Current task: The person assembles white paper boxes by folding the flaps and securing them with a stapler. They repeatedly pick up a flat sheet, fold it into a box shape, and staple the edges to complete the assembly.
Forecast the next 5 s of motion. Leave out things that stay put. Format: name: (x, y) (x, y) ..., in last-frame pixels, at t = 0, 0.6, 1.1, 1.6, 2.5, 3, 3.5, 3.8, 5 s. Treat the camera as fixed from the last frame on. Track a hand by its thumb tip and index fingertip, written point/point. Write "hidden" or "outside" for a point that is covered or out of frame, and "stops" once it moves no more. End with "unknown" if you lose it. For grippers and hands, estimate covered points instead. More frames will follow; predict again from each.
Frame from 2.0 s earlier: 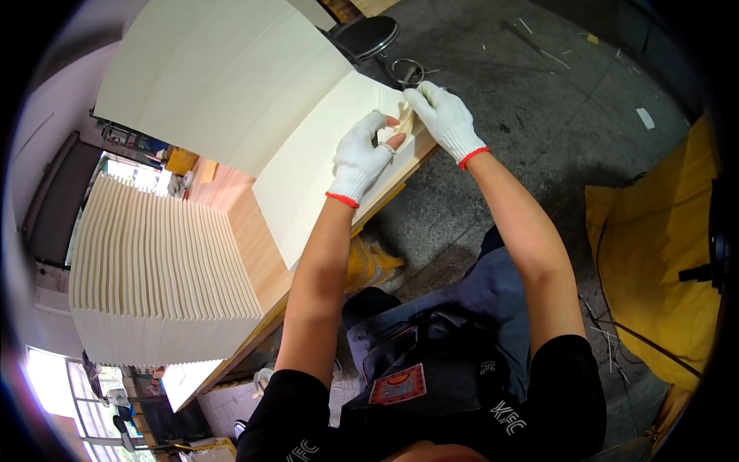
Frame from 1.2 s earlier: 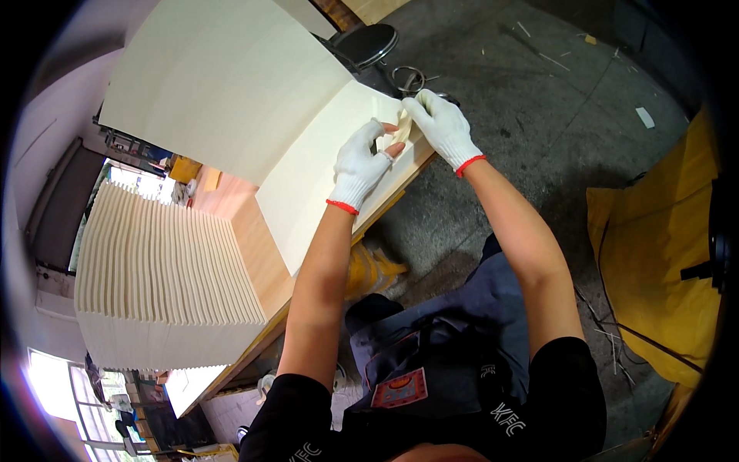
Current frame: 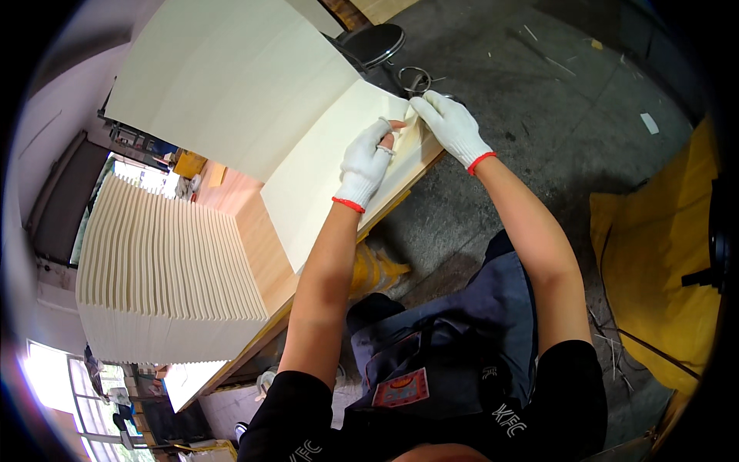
bundle of white paper sheets: (333, 169) (336, 170) (335, 171) (336, 171) (336, 169) (332, 166) (184, 211) (188, 231) (154, 184)
left hand: (392, 138)/(400, 127) (395, 138)/(395, 122) (406, 145)/(400, 129) (404, 143)/(399, 132) (405, 147)/(401, 132) (381, 167)/(381, 138) (179, 213)/(176, 207) (174, 232)/(177, 230) (171, 203)/(157, 195)
right hand: (415, 101)/(422, 110) (413, 104)/(422, 114) (415, 103)/(422, 111) (415, 104)/(421, 111) (415, 105)/(422, 113) (455, 99)/(459, 107) (301, 272)/(298, 222) (303, 279)/(294, 227) (286, 240)/(260, 197)

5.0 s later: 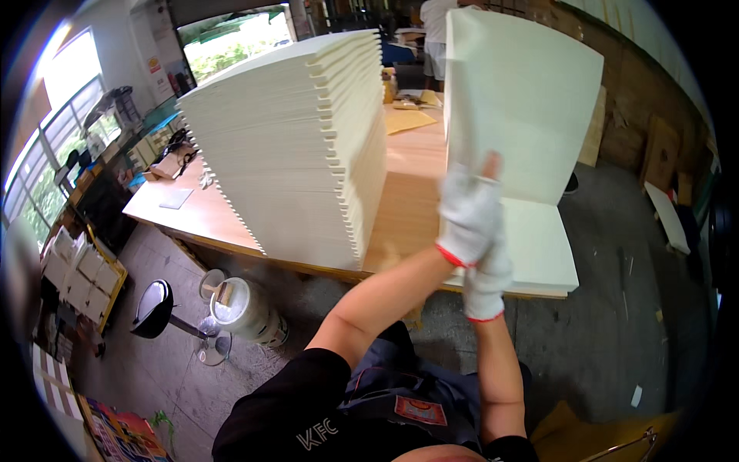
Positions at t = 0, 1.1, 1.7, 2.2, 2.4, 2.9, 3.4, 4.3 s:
bundle of white paper sheets: (468, 115) (274, 17) (249, 67) (256, 63) (255, 64) (257, 61) hidden hidden
bundle of white paper sheets: (531, 245) (531, 245) (531, 245) (531, 245) (531, 245) (531, 245) (531, 245) (500, 235)
left hand: (503, 162)/(487, 136) (184, 47)/(193, 42) (199, 97)/(204, 90) (201, 95)/(202, 91) (200, 97)/(202, 91) (197, 95)/(199, 92) (236, 279)/(235, 277) (542, 262)/(550, 258)
right hand: (469, 250)/(498, 215) (340, 1)/(349, 8) (322, 54)/(335, 49) (320, 57)/(333, 52) (318, 57)/(330, 55) (323, 58)/(334, 49) (567, 235)/(574, 224) (567, 252)/(568, 257)

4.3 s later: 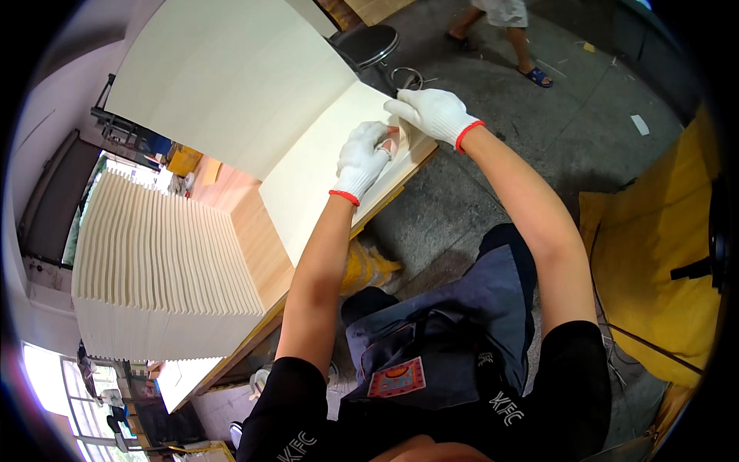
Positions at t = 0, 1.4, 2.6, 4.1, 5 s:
left hand: (386, 142)/(391, 129) (400, 145)/(396, 126) (396, 144)/(396, 131) (402, 145)/(396, 132) (394, 140)/(395, 127)
right hand: (390, 112)/(407, 108) (410, 106)/(411, 104) stops

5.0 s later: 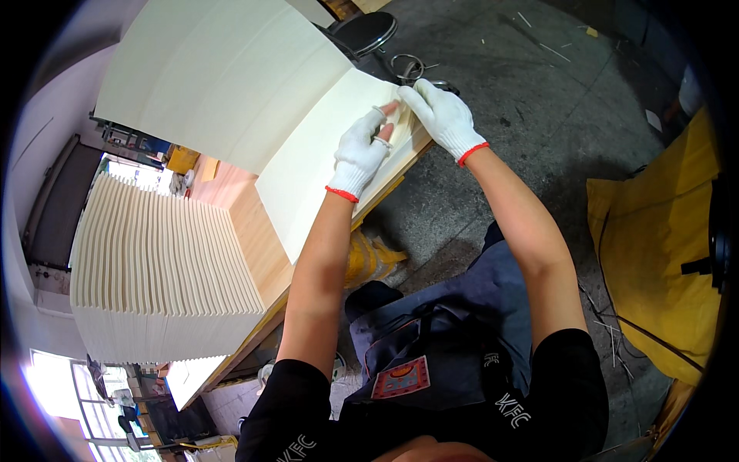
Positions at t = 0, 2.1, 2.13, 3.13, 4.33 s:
bundle of white paper sheets: (327, 159) (182, 192) (180, 197) (155, 212) (37, 274)
left hand: (392, 128)/(393, 114) (184, 192)/(172, 185) (179, 200)/(167, 193) (138, 212)/(132, 208) (37, 331)/(31, 319)
right hand: (407, 94)/(416, 97) (299, 242)/(303, 196) (296, 252)/(298, 203) (288, 270)/(277, 210) (29, 202)/(26, 197)

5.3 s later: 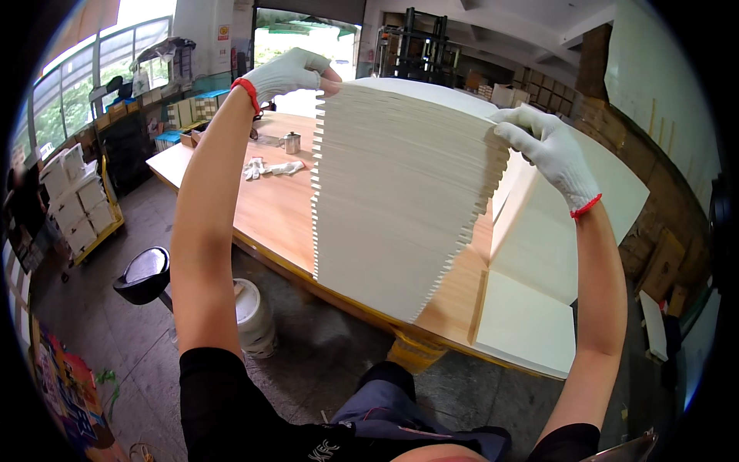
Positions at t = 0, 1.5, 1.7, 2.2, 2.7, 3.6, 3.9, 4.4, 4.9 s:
bundle of white paper sheets: (421, 95) (435, 104) hidden hidden hidden hidden hidden hidden hidden
left hand: (336, 90)/(334, 83) (306, 86)/(303, 55) (276, 198)/(276, 180) (528, 354)/(538, 351) (548, 350)/(556, 352) (557, 356)/(563, 348) (552, 360)/(557, 351) (559, 351)/(564, 347) (552, 362)/(557, 350)
right hand: (501, 130)/(499, 132) (539, 166)/(537, 138) (568, 282)/(570, 273) (566, 360)/(569, 369) (579, 349)/(570, 354) stops

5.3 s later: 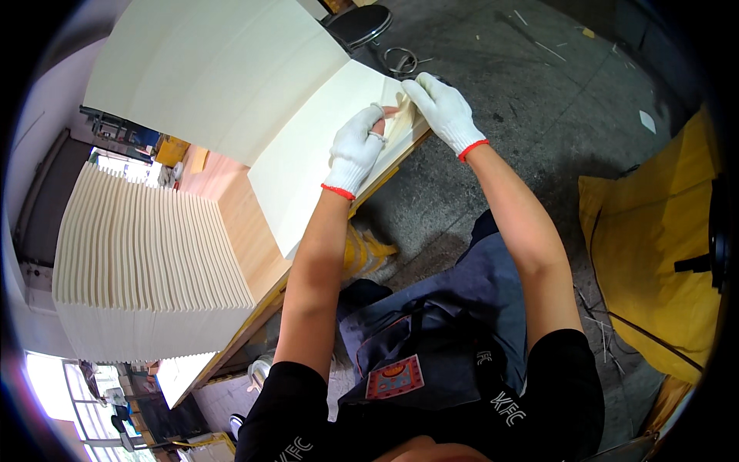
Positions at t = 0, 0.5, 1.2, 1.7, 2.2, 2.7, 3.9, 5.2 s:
left hand: (387, 122)/(392, 109) (385, 122)/(388, 107) (399, 131)/(390, 114) (398, 127)/(394, 113) (389, 120)/(392, 108) (400, 129)/(393, 114) (397, 124)/(396, 114) (366, 140)/(358, 116)
right hand: (406, 85)/(417, 94) (406, 84)/(419, 98) (409, 85)/(418, 96) (409, 85)/(420, 97) (406, 87)/(417, 97) (407, 86)/(418, 96) (411, 86)/(417, 92) (451, 79)/(456, 81)

